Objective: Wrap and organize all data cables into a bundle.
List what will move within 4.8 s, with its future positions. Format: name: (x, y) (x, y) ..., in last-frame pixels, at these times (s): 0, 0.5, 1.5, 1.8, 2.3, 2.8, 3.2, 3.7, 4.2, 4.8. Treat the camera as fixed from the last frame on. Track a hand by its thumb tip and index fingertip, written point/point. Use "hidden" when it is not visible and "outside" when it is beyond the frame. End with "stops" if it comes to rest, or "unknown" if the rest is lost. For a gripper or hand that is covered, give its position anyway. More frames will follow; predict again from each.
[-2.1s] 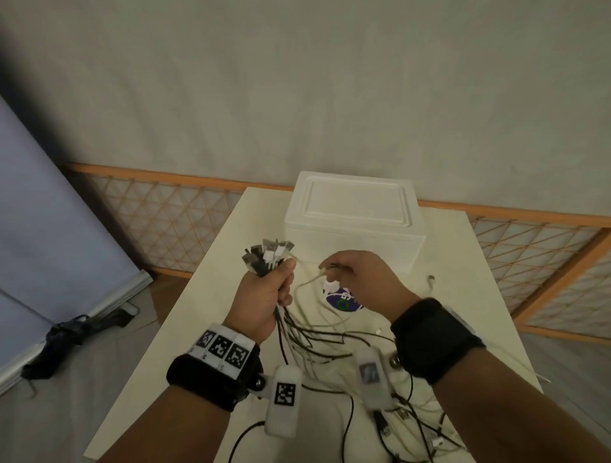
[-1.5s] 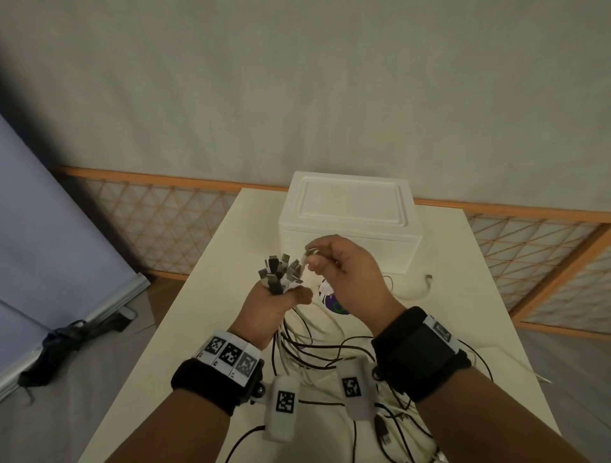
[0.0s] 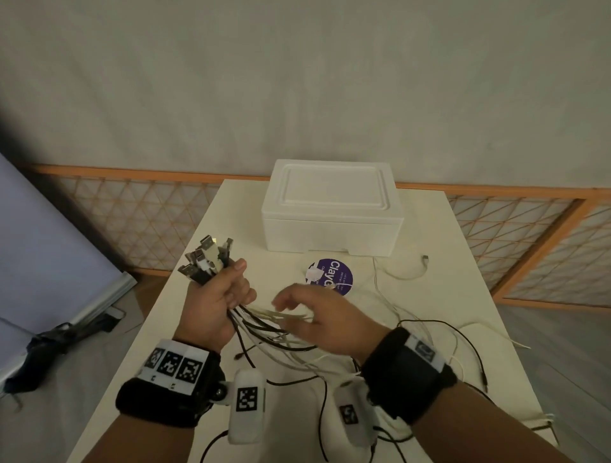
bundle of black and white data cables: (260, 327) (260, 325) (261, 317) (252, 302) (231, 306) (224, 303) (231, 301) (227, 280) (262, 263) (284, 277)
left hand: (246, 262)/(231, 277) (240, 254)/(242, 275) (205, 244)/(203, 258) (127, 234)/(125, 262) (154, 218)/(148, 240) (177, 213)/(171, 232) (165, 215)/(159, 234) (191, 211)/(187, 234) (224, 278)/(217, 300) (279, 289)/(283, 245)
right hand: (281, 325)/(275, 307) (269, 338)/(270, 291) (301, 345)/(292, 317) (359, 321)/(358, 311) (320, 323)/(323, 256) (298, 242)/(276, 226) (352, 305)/(356, 302) (225, 306)/(230, 246) (287, 267)/(300, 268) (283, 287)/(286, 267)

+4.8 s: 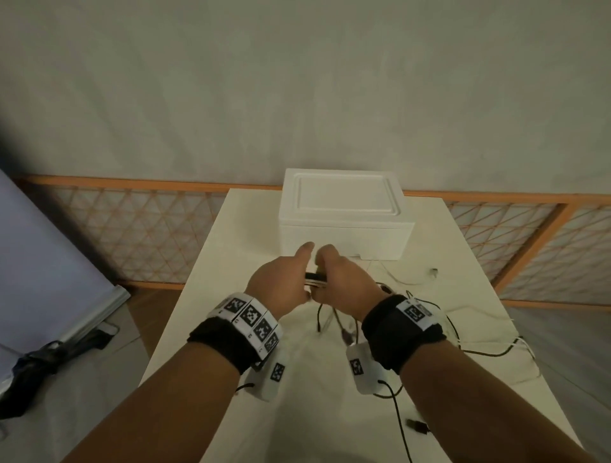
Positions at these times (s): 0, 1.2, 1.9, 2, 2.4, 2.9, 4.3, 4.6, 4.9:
bundle of black and white data cables: (315, 280) (261, 237) (245, 220) (251, 220) (286, 262) (277, 295) (300, 335) (301, 336) (304, 338)
left hand: (311, 291)/(312, 249) (223, 219)/(225, 221) (184, 205)/(192, 208) (208, 205)/(210, 213) (294, 271)/(289, 257) (256, 257)/(262, 272) (311, 290)/(314, 304) (313, 295)/(316, 304) (309, 296)/(313, 306)
right hand: (315, 289)/(317, 269) (331, 312)/(347, 323) (432, 342)/(428, 308) (412, 302)/(404, 275) (295, 269)/(291, 260) (277, 317)/(289, 304) (269, 265)/(257, 242) (268, 274)/(256, 266) (269, 268)/(267, 279)

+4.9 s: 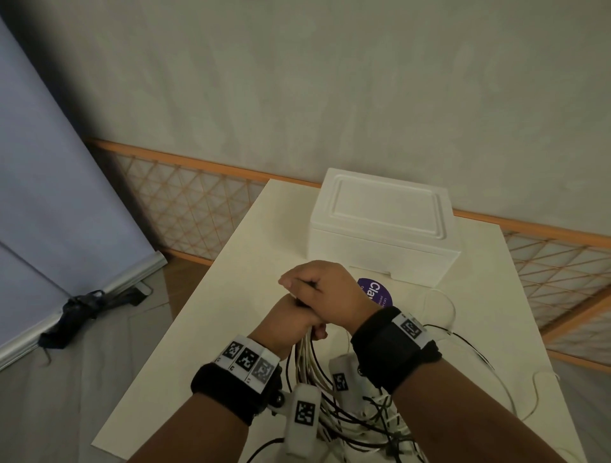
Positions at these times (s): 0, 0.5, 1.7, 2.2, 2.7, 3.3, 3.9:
bundle of black and white data cables: (308, 361) (308, 356) (323, 370) (324, 362) (311, 361) (300, 375) (298, 371)
left hand: (323, 316)/(325, 327) (321, 273)/(319, 268) (299, 278)/(312, 282) (292, 311)/(278, 257) (306, 322)/(316, 302) (299, 306)/(305, 312) (307, 319)/(295, 298)
right hand: (285, 278)/(282, 288) (300, 325)/(290, 273) (289, 319)/(286, 318) (273, 311)/(275, 309) (247, 317)/(280, 286) (264, 293)/(265, 258) (258, 294)/(263, 305)

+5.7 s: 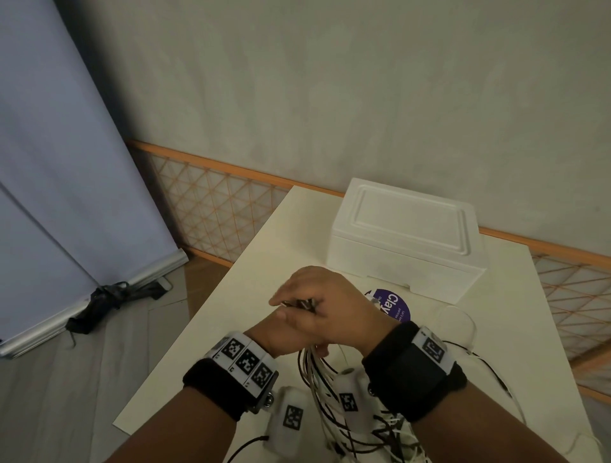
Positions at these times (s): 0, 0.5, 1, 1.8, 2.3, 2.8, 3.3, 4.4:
bundle of black and white data cables: (313, 370) (319, 367) (318, 362) (315, 360) (316, 362) (325, 360) (288, 287) (300, 301)
right hand: (278, 307)/(269, 293) (290, 292)/(280, 283) (282, 319)/(291, 245) (288, 313)/(299, 244) (286, 301)/(287, 255) (298, 310)/(295, 261) (288, 312)/(281, 295) (293, 318)/(296, 317)

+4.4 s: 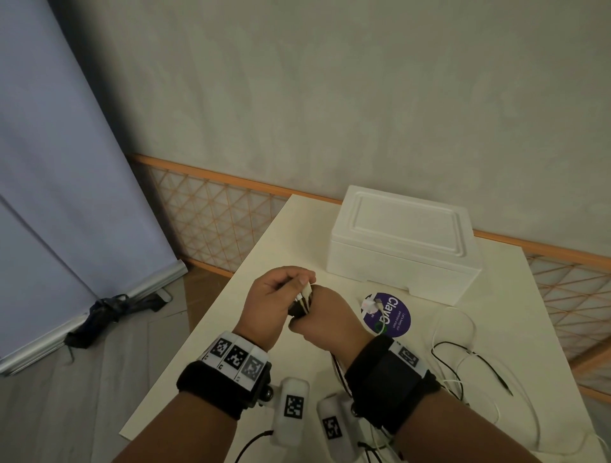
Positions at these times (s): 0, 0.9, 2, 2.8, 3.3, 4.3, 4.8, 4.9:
bundle of black and white data cables: (304, 304) (327, 369) (331, 365) (333, 364) (333, 366) (324, 366) stops
left hand: (302, 278)/(313, 277) (317, 283)/(323, 286) (306, 286)/(314, 278) (299, 281)/(301, 280) (315, 275)/(328, 269) (341, 316)/(338, 321) (335, 328)/(334, 337) (336, 331)/(336, 333)
right hand: (297, 321)/(301, 320) (290, 320)/(287, 324) (289, 317)/(289, 311) (290, 319)/(294, 309) (288, 307)/(286, 305) (318, 267)/(302, 251) (291, 291)/(290, 301) (294, 288)/(284, 292)

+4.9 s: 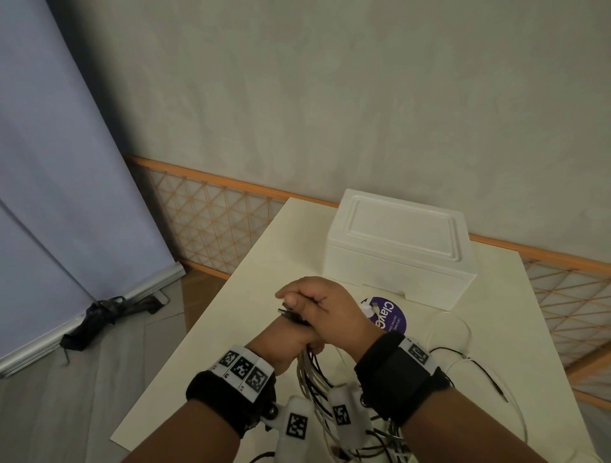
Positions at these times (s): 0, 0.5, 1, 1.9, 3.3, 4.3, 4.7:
bundle of black and white data cables: (311, 372) (310, 370) (304, 328) (303, 310) (313, 312) (305, 310) (315, 305)
left hand: (328, 337)/(328, 338) (325, 331)/(326, 332) (316, 277)/(318, 284) (288, 262)/(294, 246) (321, 298)/(319, 298) (285, 255)/(287, 261) (251, 244)/(282, 259)
right hand: (286, 293)/(277, 297) (283, 287)/(274, 270) (289, 342)/(288, 309) (281, 325)/(285, 313) (286, 343)/(298, 325) (281, 321)/(275, 303) (290, 308)/(289, 289)

